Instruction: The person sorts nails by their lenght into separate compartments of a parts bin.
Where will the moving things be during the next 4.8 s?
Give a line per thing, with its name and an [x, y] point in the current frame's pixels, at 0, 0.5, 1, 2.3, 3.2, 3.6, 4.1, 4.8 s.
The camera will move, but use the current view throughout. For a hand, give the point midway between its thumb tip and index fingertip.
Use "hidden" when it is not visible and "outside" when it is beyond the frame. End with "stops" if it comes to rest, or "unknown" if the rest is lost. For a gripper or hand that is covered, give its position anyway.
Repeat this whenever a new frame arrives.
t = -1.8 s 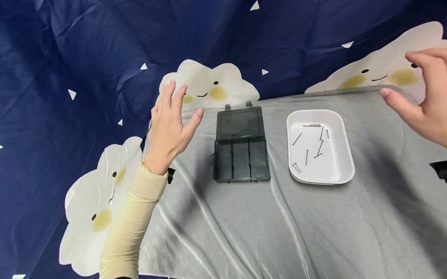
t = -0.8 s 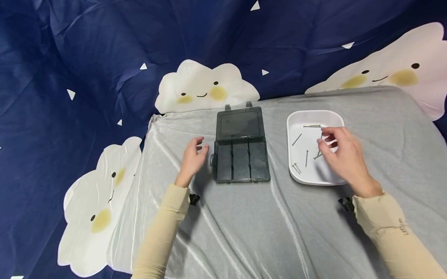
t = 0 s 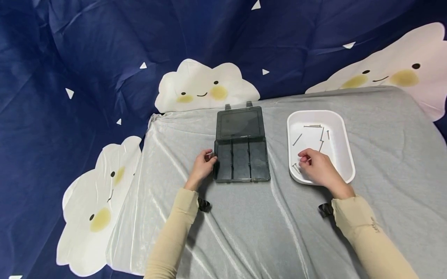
right hand: [306, 159] [302, 162] [302, 163] [304, 165] [302, 163] [303, 163] [304, 160] [319, 155]

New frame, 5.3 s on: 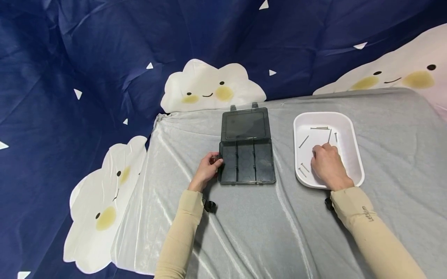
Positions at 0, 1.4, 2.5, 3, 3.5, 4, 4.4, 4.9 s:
long silver nail: [314, 156] [314, 154] [282, 147] [264, 149] [253, 150] [249, 151] stops
right hand: [321, 155] [321, 156] [286, 148] [266, 149] [256, 150] [252, 150] stops

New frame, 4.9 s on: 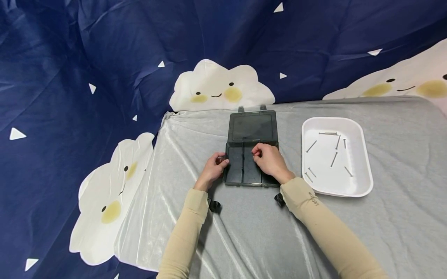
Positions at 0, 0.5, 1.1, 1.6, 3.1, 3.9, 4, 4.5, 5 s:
right hand: [259, 155] [261, 151] [281, 133] [315, 126] [323, 155] [323, 155] [323, 155] [323, 154] [326, 150]

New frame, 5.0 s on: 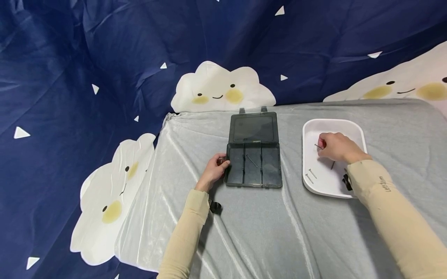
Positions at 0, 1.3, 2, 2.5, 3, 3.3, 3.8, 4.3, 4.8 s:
long silver nail: [318, 146] [315, 133] [306, 131] [296, 135] [283, 141] [275, 147] [264, 158] [255, 167] [253, 170]
right hand: [326, 151] [322, 136] [314, 135] [305, 138] [291, 144] [284, 150] [272, 159] [261, 168] [259, 172]

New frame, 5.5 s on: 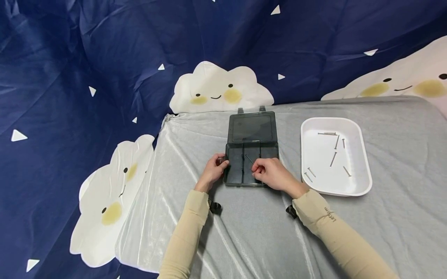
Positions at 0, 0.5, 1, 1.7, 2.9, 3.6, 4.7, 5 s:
right hand: [259, 173] [257, 173] [262, 168] [287, 146] [341, 151] [341, 153] [335, 159] [333, 157]

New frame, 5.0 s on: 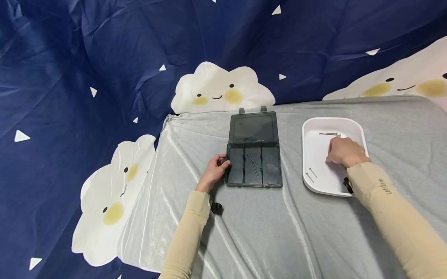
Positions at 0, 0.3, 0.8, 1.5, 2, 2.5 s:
long silver nail: hidden [328, 158] [327, 154] [325, 147] [322, 142] [318, 133]
right hand: [335, 158] [335, 156] [336, 154] [332, 149] [327, 144] [322, 138]

